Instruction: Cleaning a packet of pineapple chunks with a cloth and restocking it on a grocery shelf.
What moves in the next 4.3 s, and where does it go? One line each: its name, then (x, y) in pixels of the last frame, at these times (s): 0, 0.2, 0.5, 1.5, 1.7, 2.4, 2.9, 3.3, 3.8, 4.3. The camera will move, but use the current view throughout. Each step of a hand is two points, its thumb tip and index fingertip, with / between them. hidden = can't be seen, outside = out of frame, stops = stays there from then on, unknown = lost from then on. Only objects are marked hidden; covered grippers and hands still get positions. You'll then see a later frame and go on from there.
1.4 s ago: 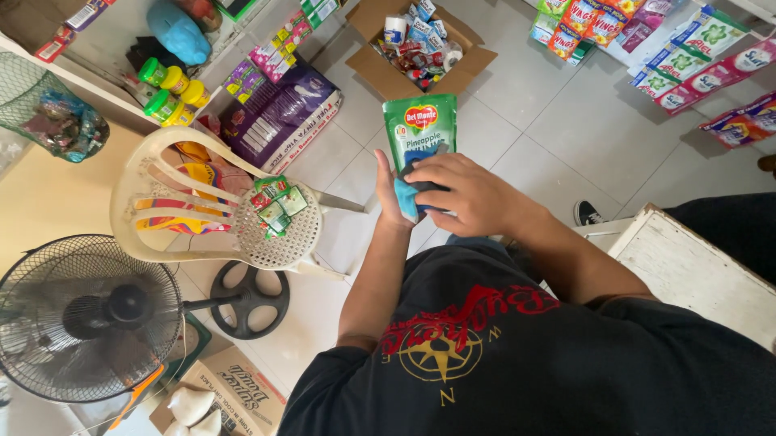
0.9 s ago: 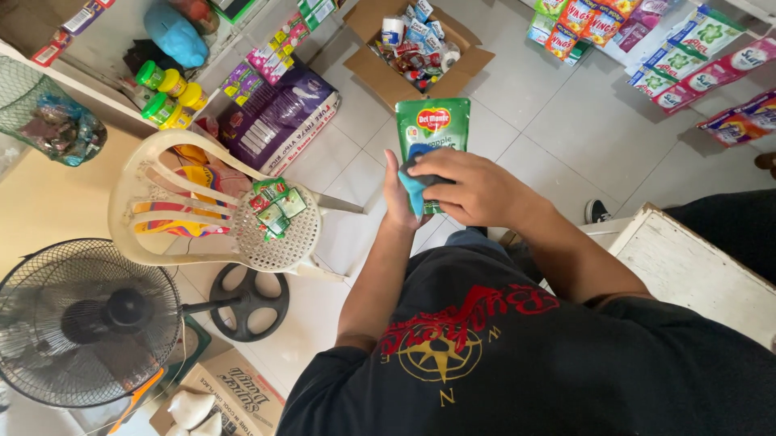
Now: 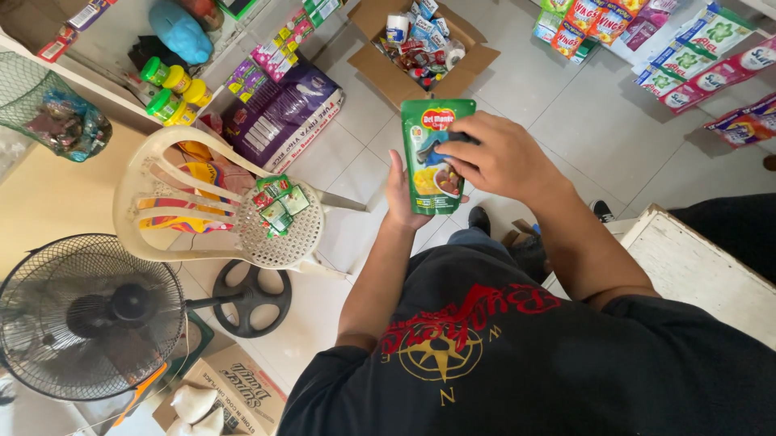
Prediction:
green Del Monte pineapple chunks pouch: (436, 157) (439, 153) (431, 152) (446, 172) (426, 179) (421, 172) (428, 154) (435, 150) (438, 122) (427, 149)
blue and grey cloth: (441, 147) (422, 170) (433, 171) (426, 188) (416, 203) (404, 178) (392, 186) (389, 198) (459, 147) (483, 150)
left hand: (382, 146)/(441, 144) (386, 151)/(440, 150) (378, 148)/(436, 144) (404, 155)/(449, 167) (379, 163)/(433, 164) (382, 175)/(419, 167) (394, 161)/(415, 144) (404, 153)/(406, 126) (431, 146)/(413, 110) (414, 146)/(427, 145)
right hand: (446, 158)/(442, 151) (428, 187)/(422, 180) (436, 182)/(434, 172) (410, 222)/(423, 209) (415, 229)/(413, 218) (406, 203)/(398, 193) (405, 200)/(394, 192) (400, 208)/(386, 196) (440, 165)/(459, 139) (477, 155)/(469, 150)

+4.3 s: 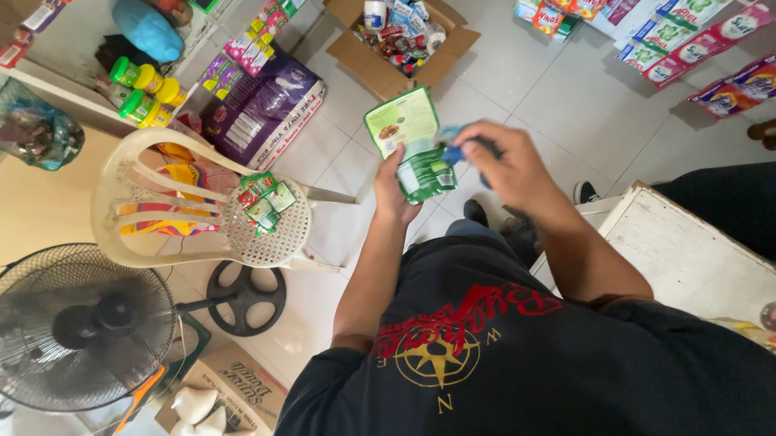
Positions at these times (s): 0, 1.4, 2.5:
green Del Monte pineapple chunks pouch: (411, 145) (431, 163) (426, 162)
blue and grey cloth: (466, 148) (420, 148) (419, 157)
left hand: (398, 143)/(412, 140) (374, 147)/(422, 142) (389, 144)/(419, 143)
right hand: (460, 153)/(451, 148) (425, 162)/(416, 135) (422, 157)/(414, 145)

